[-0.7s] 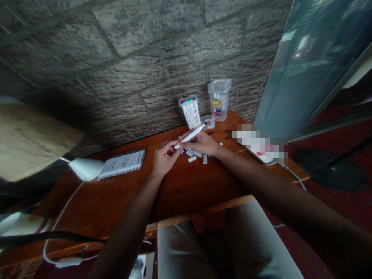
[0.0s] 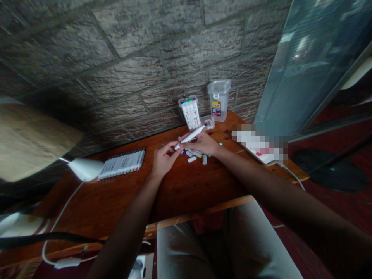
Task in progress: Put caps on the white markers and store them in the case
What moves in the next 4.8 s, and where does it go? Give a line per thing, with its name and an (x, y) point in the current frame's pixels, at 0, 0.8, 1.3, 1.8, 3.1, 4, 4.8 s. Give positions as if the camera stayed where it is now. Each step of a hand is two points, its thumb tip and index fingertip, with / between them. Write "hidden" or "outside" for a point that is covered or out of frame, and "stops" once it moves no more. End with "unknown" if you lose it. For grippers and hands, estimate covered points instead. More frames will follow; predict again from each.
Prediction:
right hand: (181, 147)/(179, 142) (181, 144)/(180, 141) (180, 145)/(180, 145) (180, 146)/(180, 146) (180, 147)/(179, 146) (178, 145)/(182, 149) (181, 134)/(186, 140)

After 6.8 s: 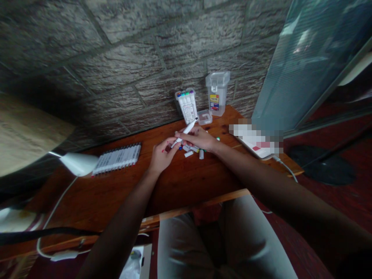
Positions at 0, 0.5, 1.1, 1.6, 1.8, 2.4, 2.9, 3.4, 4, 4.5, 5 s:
white marker: (184, 133) (184, 134) (185, 132) (187, 128) (186, 125) (178, 130) (190, 120) (187, 118) (189, 117) (188, 120) (186, 120)
left hand: (180, 145)/(179, 141) (180, 145)/(178, 144) (179, 144)/(178, 137) (179, 142)/(179, 137) (180, 143)/(179, 137) (187, 149)/(182, 153) (183, 146)/(181, 154) stops
right hand: (175, 135)/(179, 140) (174, 142)/(175, 141) (174, 142)/(177, 138) (177, 135)/(180, 128) (178, 131)/(183, 126) (175, 136)/(178, 137) (188, 122)/(186, 121) (186, 114)/(184, 123) (187, 113)/(186, 122) (186, 113)/(185, 124) (185, 114)/(182, 126)

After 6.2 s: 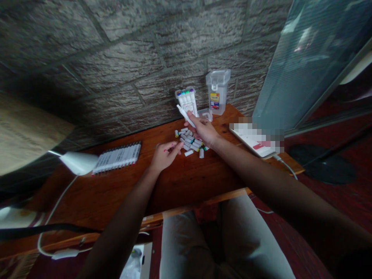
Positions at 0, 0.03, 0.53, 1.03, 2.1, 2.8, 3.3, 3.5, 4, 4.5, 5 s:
white marker: (187, 117) (187, 117) (186, 121) (186, 121) (185, 122) (184, 121) (186, 119) (185, 119) (184, 120) (183, 121) (180, 124)
right hand: (187, 111)/(185, 126) (187, 111)/(185, 126) (185, 113)/(184, 128) (185, 113)/(184, 128) (184, 114)/(184, 130) (183, 114)/(184, 131) (184, 113)/(184, 129) (185, 112)/(183, 130) (182, 115)/(181, 128) (182, 116)/(180, 129) (180, 119)/(178, 133)

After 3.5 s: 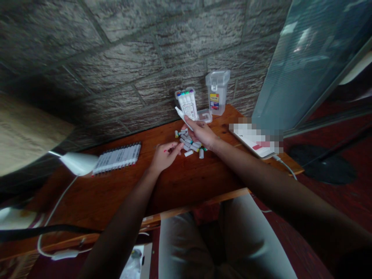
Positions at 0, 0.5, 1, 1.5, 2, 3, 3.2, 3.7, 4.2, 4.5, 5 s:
white marker: (185, 119) (184, 120) (183, 121) (180, 124) (174, 135) (171, 135) (172, 135) (174, 137) (174, 135) stops
left hand: (183, 145)/(180, 154) (181, 143)/(182, 148) (183, 144)/(179, 154) (181, 143)/(180, 148) (176, 138)/(177, 147) (172, 134)/(172, 140) (172, 134)/(172, 139) (174, 137)/(174, 143) (173, 135)/(176, 143) (169, 134)/(173, 143) (174, 135)/(177, 144)
right hand: (185, 113)/(183, 130) (182, 115)/(181, 128) (182, 116)/(180, 129) (180, 119)/(178, 133) (175, 131)/(181, 142) (173, 137)/(176, 138) (173, 138)/(176, 142) (174, 133)/(182, 145) (174, 132)/(178, 143) stops

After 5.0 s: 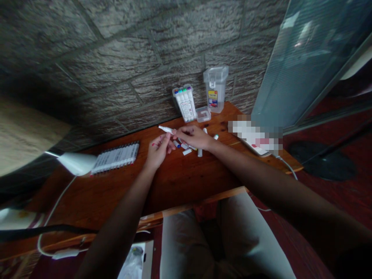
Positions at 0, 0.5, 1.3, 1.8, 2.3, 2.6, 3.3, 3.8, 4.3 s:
white marker: (173, 133) (175, 132) (175, 130) (176, 131) (177, 128) (178, 125) (177, 129) stops
left hand: (171, 134)/(175, 143) (174, 138)/(176, 147) (174, 138)/(179, 143) (173, 138)/(179, 143) (174, 138)/(178, 142) (174, 139)/(178, 146) (176, 139)/(177, 150) stops
right hand: (171, 131)/(175, 141) (171, 129)/(175, 139) (173, 125)/(173, 136) (173, 126)/(174, 138) (174, 126)/(176, 135) (176, 123)/(177, 132) (174, 125)/(178, 137) (175, 125)/(177, 137) (176, 122)/(178, 137)

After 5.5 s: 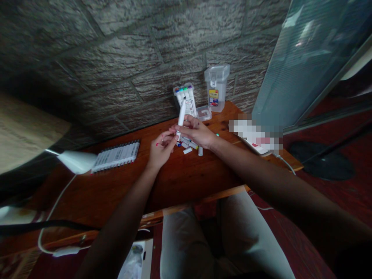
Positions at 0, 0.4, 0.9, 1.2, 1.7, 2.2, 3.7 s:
white marker: (181, 119) (187, 124) (185, 126) (188, 122) (183, 121) (176, 127) (172, 132)
left hand: (179, 138)/(177, 134) (174, 135)/(174, 134) (176, 138)/(175, 134) (175, 136)/(174, 132) (180, 143)/(178, 141) (186, 148)/(172, 125) (189, 150)/(176, 124)
right hand: (173, 127)/(179, 123) (174, 131)/(177, 127) (174, 131)/(176, 128) (177, 124)/(180, 123) (174, 132)/(176, 129) (173, 136)/(175, 137) (170, 142)/(173, 145)

